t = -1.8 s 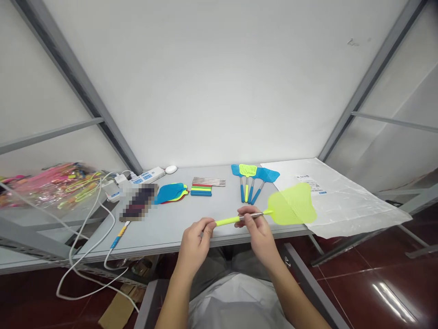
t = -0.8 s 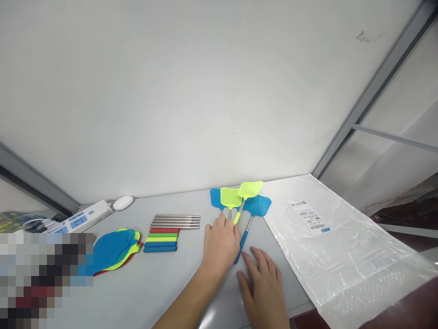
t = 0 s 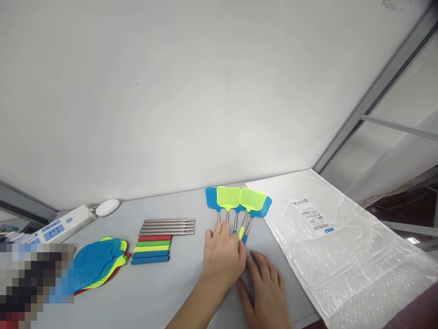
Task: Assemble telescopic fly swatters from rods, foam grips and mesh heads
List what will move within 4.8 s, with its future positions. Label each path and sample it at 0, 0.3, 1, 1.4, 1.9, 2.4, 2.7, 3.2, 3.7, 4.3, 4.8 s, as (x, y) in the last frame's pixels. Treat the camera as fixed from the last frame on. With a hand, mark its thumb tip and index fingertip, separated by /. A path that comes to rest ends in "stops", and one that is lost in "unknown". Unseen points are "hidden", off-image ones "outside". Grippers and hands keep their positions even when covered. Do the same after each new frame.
telescopic metal rod: (170, 220) (170, 220) (170, 220) (170, 220) (166, 223) (179, 219) (192, 211) (249, 267) stops
left hand: (239, 240)/(237, 249) (239, 241)/(238, 249) (181, 272)/(183, 276) (116, 305)/(124, 295) (131, 292)/(144, 268) (135, 293)/(150, 274) (139, 292)/(149, 278) (197, 292)/(206, 274) (239, 252)/(235, 251) (237, 253)/(234, 256) (237, 261)/(236, 258)
right hand: (242, 279)/(243, 256) (244, 281)/(241, 256) (245, 281)/(247, 256) (234, 287)/(232, 271) (162, 234)/(164, 235) (169, 224)/(171, 213) (190, 222)/(193, 221) (248, 266)/(242, 249) (253, 257)/(244, 245) (255, 262)/(241, 246) (252, 258)/(242, 247)

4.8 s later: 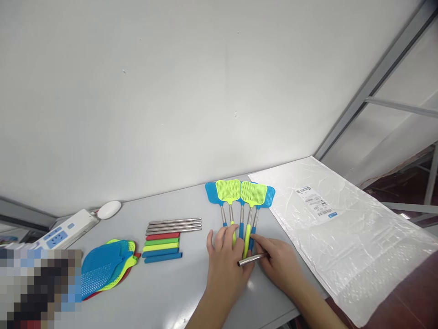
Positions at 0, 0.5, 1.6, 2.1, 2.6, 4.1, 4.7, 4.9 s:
telescopic metal rod: (261, 256) (261, 253) (261, 252) (262, 251) (261, 253) (236, 270) (221, 275) (213, 284)
blue foam grip: (164, 258) (164, 258) (164, 258) (164, 258) (164, 258) (183, 286) (182, 294) (182, 305)
left hand: (247, 252)/(245, 249) (248, 250)/(246, 247) (249, 248)/(247, 247) (249, 246)/(247, 247) (246, 250)/(246, 249) (180, 296)/(186, 294) (177, 307)/(187, 300) (162, 317)/(176, 306)
right hand: (261, 247)/(250, 238) (257, 249)/(251, 242) (257, 247)/(252, 242) (259, 246)/(256, 246) (259, 246)/(256, 242) (236, 279)/(235, 262) (216, 285)/(216, 269) (199, 297)/(199, 284)

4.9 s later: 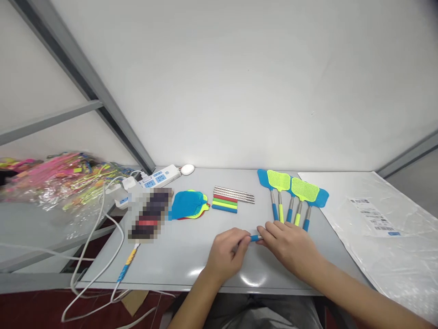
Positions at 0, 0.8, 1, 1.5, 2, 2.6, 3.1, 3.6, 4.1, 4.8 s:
telescopic metal rod: (268, 238) (225, 246) (225, 246) (207, 247) (155, 245) (145, 247) (245, 221) (260, 227) (277, 232) (274, 232)
blue foam grip: (248, 239) (210, 249) (211, 248) (196, 255) (159, 275) (153, 277) (241, 242) (251, 245) (263, 247) (259, 246)
blue mesh swatter head: (188, 204) (188, 204) (188, 204) (188, 204) (183, 210) (199, 232) (273, 240) (308, 231) (316, 207) (310, 204)
left hand: (242, 236)/(249, 236) (175, 219)/(210, 226) (178, 218)/(209, 227) (192, 231)/(205, 241) (159, 250)/(166, 258) (151, 250)/(161, 259) (248, 229)/(245, 240) (263, 239)/(261, 249) (273, 243)/(275, 250) (270, 242)/(273, 243)
right hand: (263, 238)/(262, 231) (241, 245)/(224, 236) (239, 244)/(217, 234) (212, 247)/(196, 237) (178, 237)/(179, 213) (213, 232)/(202, 233) (266, 242)/(277, 213) (282, 230)/(283, 207) (315, 209)/(301, 212) (294, 209)/(289, 215)

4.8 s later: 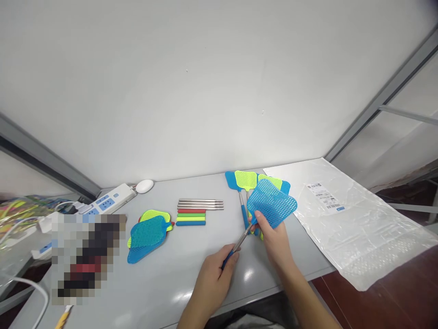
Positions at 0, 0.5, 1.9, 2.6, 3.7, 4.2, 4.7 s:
telescopic metal rod: (242, 240) (237, 239) (229, 250) (254, 232) (286, 237) (296, 242) (265, 237)
blue foam grip: (227, 261) (224, 261) (155, 287) (114, 289) (139, 290) (176, 282) (139, 289)
blue mesh swatter head: (272, 203) (265, 199) (306, 217) (357, 192) hidden hidden (362, 207)
left hand: (237, 253)/(243, 252) (234, 252)/(236, 260) (201, 265)/(186, 281) (166, 263)/(154, 282) (138, 277)/(145, 287) (159, 261)/(170, 284) (136, 267)/(144, 291)
right hand: (256, 213)/(253, 219) (252, 212)/(251, 212) (252, 233)/(246, 240) (279, 218)/(272, 223) (274, 237)/(268, 248) (249, 248)/(242, 252) (269, 230)/(264, 237)

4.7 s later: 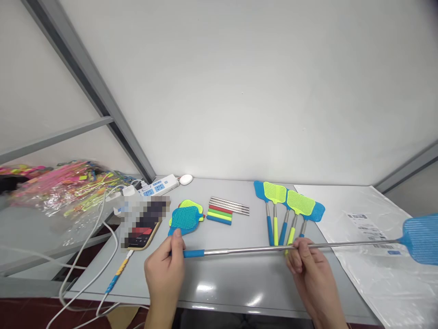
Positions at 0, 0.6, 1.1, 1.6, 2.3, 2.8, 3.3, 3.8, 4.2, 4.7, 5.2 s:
telescopic metal rod: (294, 247) (255, 248) (220, 240) (244, 248) (271, 232) (277, 212) (282, 210) (284, 211) stops
blue foam grip: (183, 254) (177, 253) (172, 253) (197, 254) (261, 257) (275, 233) (279, 229) (281, 230) stops
blue mesh swatter head: (422, 239) (353, 238) (284, 219) (320, 240) (280, 201) (278, 187) (286, 191) (287, 194) stops
left hand: (184, 236)/(185, 257) (177, 236)/(177, 256) (172, 236)/(171, 255) (198, 234)/(195, 256) (263, 260)/(258, 272) (281, 234)/(274, 241) (284, 224)/(281, 227) (287, 225)/(282, 228) (287, 225)/(282, 227) (287, 227)/(280, 230) (221, 237)/(221, 245)
right hand: (299, 243)/(292, 248) (309, 238)/(299, 243) (307, 241)/(288, 237) (291, 245)/(294, 238) (270, 240)/(274, 257) (292, 233)/(289, 238) (307, 240)/(305, 244) (307, 239)/(304, 244) (307, 238)/(303, 244) (306, 238)/(302, 244) (301, 241)/(300, 245)

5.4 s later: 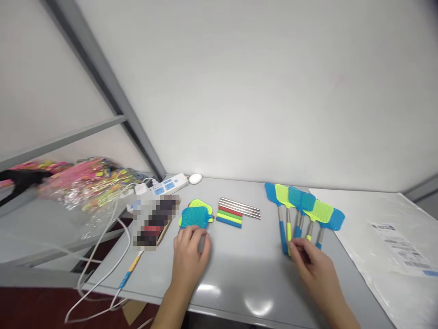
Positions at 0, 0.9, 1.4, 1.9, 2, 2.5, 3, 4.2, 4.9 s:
telescopic metal rod: (240, 205) (242, 198) (292, 280) (331, 285) (331, 284) (298, 261) (293, 256) (274, 237) (271, 241)
blue foam grip: (229, 222) (229, 222) (228, 225) (250, 252) (265, 261) (261, 256) (257, 249) (240, 237) (245, 242)
left hand: (206, 237)/(208, 235) (211, 240)/(217, 230) (226, 235)/(231, 229) (253, 255)/(260, 252) (267, 264)/(273, 257) (270, 258)/(272, 252) (264, 254)/(270, 244) (247, 239)/(251, 232) (250, 249)/(253, 239)
right hand: (289, 248)/(289, 250) (244, 196)/(245, 197) (287, 280)/(290, 277) (321, 281)/(302, 274) (326, 284)/(304, 270) (300, 263)/(294, 249) (291, 258)/(289, 246) (275, 237)/(274, 232) (263, 241)/(263, 236)

